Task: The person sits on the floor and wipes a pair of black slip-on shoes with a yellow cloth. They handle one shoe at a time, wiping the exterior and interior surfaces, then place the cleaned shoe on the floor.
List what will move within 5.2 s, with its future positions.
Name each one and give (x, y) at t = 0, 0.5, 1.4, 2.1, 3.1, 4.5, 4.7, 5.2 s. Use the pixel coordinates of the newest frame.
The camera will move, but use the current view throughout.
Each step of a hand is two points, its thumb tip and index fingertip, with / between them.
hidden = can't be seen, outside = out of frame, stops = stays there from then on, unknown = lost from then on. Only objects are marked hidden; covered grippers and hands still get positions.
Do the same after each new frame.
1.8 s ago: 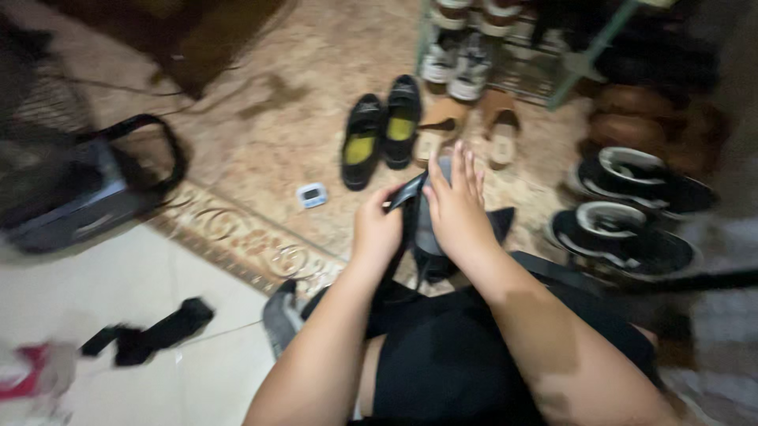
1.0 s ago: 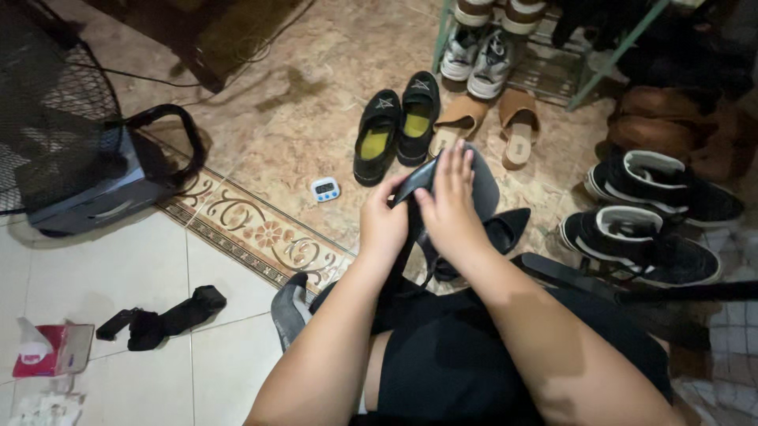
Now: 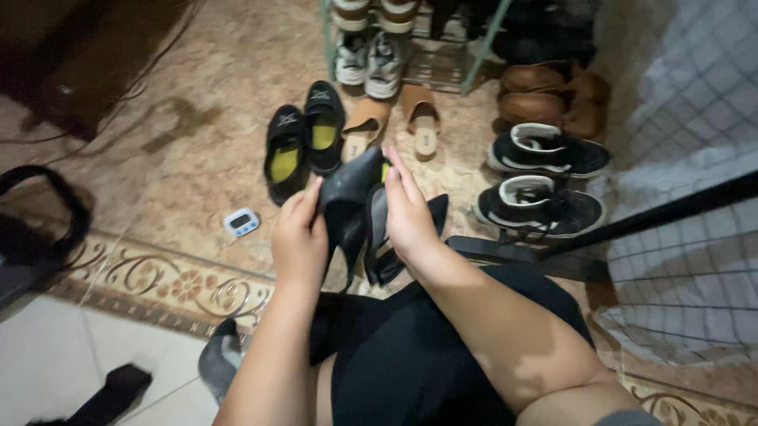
black pointed slingback shoe: (346, 213) (332, 209) (353, 227) (323, 215) (338, 224) (359, 228) stops
yellow and grey cloth: (380, 211) (372, 244) (388, 211) (365, 220) (351, 184) (339, 193) (339, 188) (339, 176)
left hand: (315, 213)/(317, 181) (301, 212)/(297, 180) (327, 220)/(331, 193) (302, 210)/(298, 186) (361, 232)/(318, 179) (377, 242)/(353, 189) (372, 235)/(346, 185) (371, 236)/(345, 188)
right hand: (392, 171)/(386, 150) (363, 193)/(348, 195) (398, 165)/(390, 155) (388, 174)/(370, 171) (358, 191)/(349, 171) (379, 173)/(374, 149) (377, 190)/(368, 161) (376, 181)/(371, 155)

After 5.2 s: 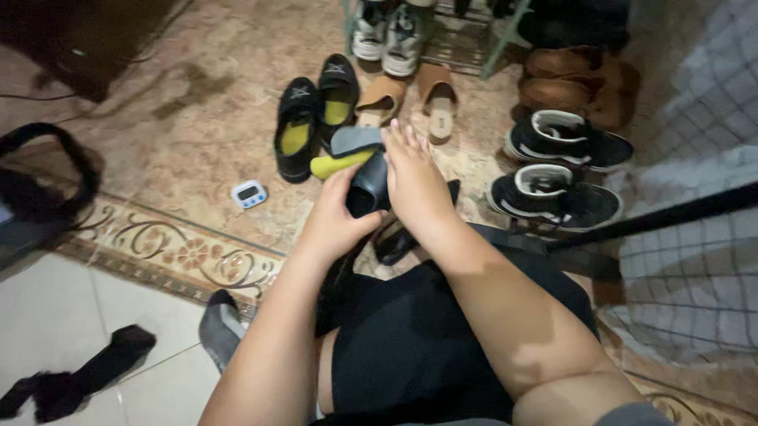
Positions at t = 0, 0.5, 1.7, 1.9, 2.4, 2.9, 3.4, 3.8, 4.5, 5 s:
black pointed slingback shoe: (366, 204) (344, 238) (339, 240) (350, 198) (336, 239) (357, 198) (360, 200) (339, 238) (344, 233) (355, 195)
yellow and grey cloth: (351, 151) (359, 152) (353, 154) (353, 139) (351, 155) (380, 221) (348, 150) (365, 162) (367, 156) (381, 212)
left hand: (379, 215)/(356, 164) (366, 199)/(333, 155) (356, 194)/(321, 155) (369, 204)/(338, 158) (354, 195)/(319, 155) (374, 208)/(350, 158) (375, 211)/(350, 162) (358, 193)/(324, 155) (359, 193)/(324, 154) (370, 207)/(341, 159)
right hand: (388, 160)/(385, 132) (369, 202)/(357, 168) (370, 209)/(348, 174) (385, 180)/(372, 142) (368, 210)/(348, 175) (392, 173)/(378, 133) (387, 165)/(377, 131) (367, 211)/(347, 177) (373, 205)/(357, 171) (383, 168)/(375, 135)

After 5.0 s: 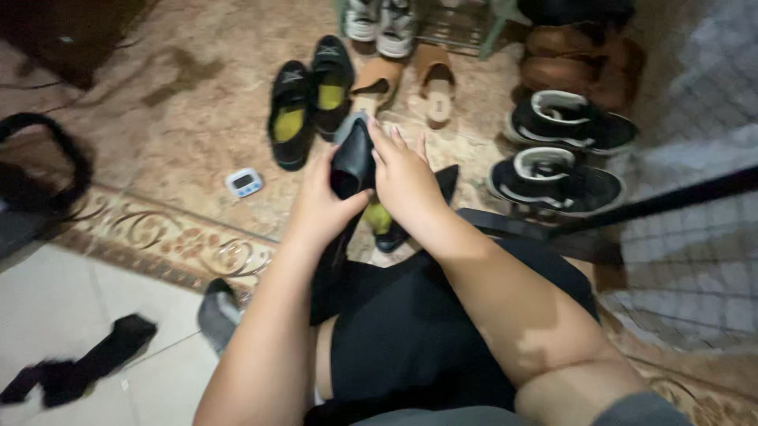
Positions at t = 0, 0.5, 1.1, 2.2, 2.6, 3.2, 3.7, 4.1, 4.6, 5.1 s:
black pointed slingback shoe: (348, 183) (316, 223) (313, 203) (316, 204) (309, 201) (317, 197) (319, 192) (311, 196) (320, 196) (323, 203)
yellow and grey cloth: (375, 201) (313, 156) (369, 226) (354, 217) (369, 255) (335, 243) (339, 204) (370, 242) (327, 253) (342, 190)
left hand: (364, 196)/(334, 147) (308, 159)/(290, 145) (314, 153)/(287, 150) (310, 160)/(305, 151) (302, 158)/(297, 154) (311, 154)/(299, 149) (312, 155)/(306, 150) (312, 156)/(304, 151) (317, 159)/(302, 149) (320, 157)/(316, 152)
right hand: (377, 155)/(368, 122) (356, 229)/(327, 215) (376, 187)/(362, 193) (346, 199)/(323, 179) (350, 237)/(330, 235) (348, 266)/(327, 269) (344, 237)/(313, 237) (366, 225)/(345, 228) (347, 268)/(323, 273) (348, 212)/(315, 193)

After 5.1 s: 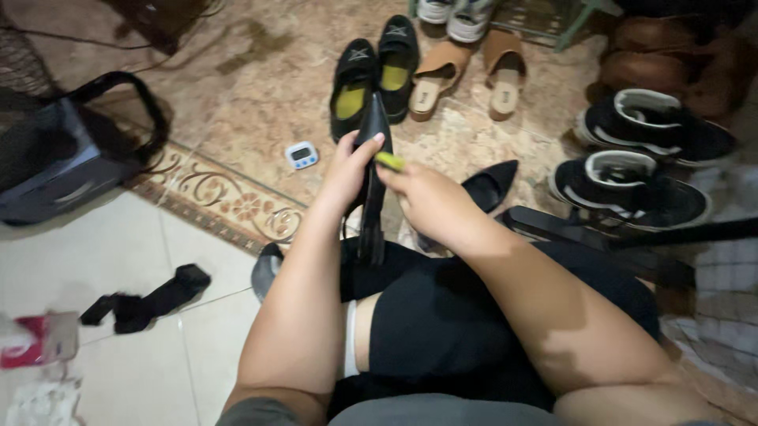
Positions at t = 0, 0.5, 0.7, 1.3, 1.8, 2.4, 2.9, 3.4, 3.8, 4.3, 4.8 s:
black pointed slingback shoe: (373, 183) (382, 182) (401, 192) (421, 170) (424, 166) (430, 175) (419, 196) (404, 149) (394, 139) (411, 131) (432, 139)
yellow and grey cloth: (397, 172) (435, 194) (435, 157) (455, 179) (455, 174) (445, 130) (465, 182) (469, 95) (427, 135) (432, 130) (471, 115)
left hand: (377, 138)/(372, 133) (401, 154)/(381, 132) (430, 175)/(407, 132) (442, 186)/(400, 120) (442, 183)/(379, 110) (446, 190)/(387, 111) (412, 193)/(403, 173) (385, 162)/(381, 140) (370, 152)/(363, 134) (399, 151)/(396, 147) (424, 164)/(414, 155)
right hand: (400, 195)/(371, 172) (445, 144)/(427, 118) (445, 144)/(419, 115) (456, 140)/(439, 119) (464, 133)/(447, 106) (469, 149)/(444, 136) (473, 136)/(449, 127) (484, 122)/(466, 100) (434, 143)/(416, 110) (415, 162)/(413, 130) (452, 143)/(444, 107)

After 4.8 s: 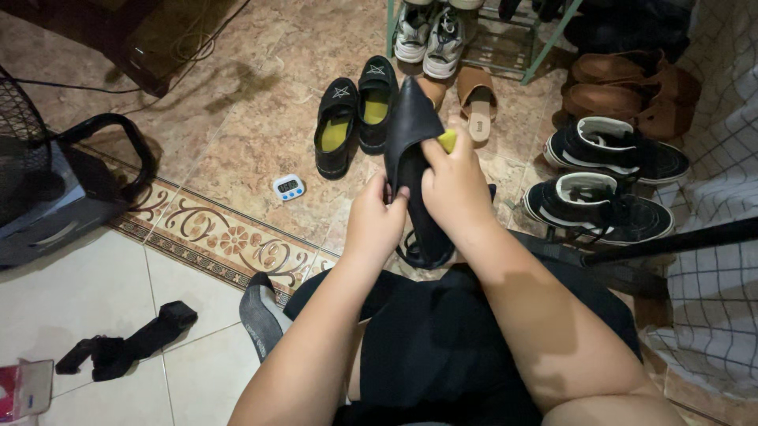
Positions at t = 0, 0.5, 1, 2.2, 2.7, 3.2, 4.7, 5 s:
black pointed slingback shoe: (412, 166) (374, 220) (348, 218) (329, 186) (326, 192) (335, 202) (337, 189) (293, 186)
yellow and grey cloth: (447, 143) (390, 183) (364, 195) (427, 192) (371, 236) (407, 205) (394, 222) (406, 199)
left hand: (406, 189)/(396, 182) (324, 148)/(359, 160) (286, 149)/(326, 157) (215, 165)/(257, 155) (231, 158)/(273, 153) (257, 144)/(304, 150) (231, 174)/(276, 157) (208, 158)/(251, 148)
right hand: (431, 169)/(421, 137) (391, 217)/(370, 200) (380, 236)/(352, 231) (420, 172)/(416, 168) (382, 231)/(360, 211) (380, 253)/(345, 214) (397, 219)/(367, 192) (435, 182)/(411, 174)

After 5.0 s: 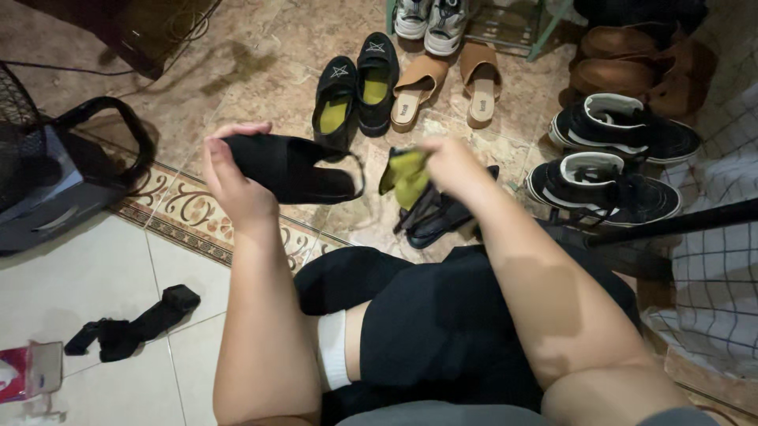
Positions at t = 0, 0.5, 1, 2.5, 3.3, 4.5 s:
black pointed slingback shoe: (290, 169) (330, 173) (496, 95) (499, 18) stops
black pointed slingback shoe: (448, 213) (448, 213) (448, 213) (448, 213) (408, 211) (397, 214)
yellow and grey cloth: (409, 183) (387, 223) (386, 202) (388, 203) (376, 192) (467, 127)
left hand: (204, 141)/(248, 130) (222, 141)/(270, 132) (412, 176)/(411, 179) (372, 219)/(368, 215) (379, 152)/(379, 163) (382, 185)/(367, 175)
right hand: (438, 166)/(414, 157) (407, 193)/(387, 177) (501, 121)/(490, 123) (459, 133)/(451, 124) (405, 160)/(404, 164) (534, 92)/(501, 86)

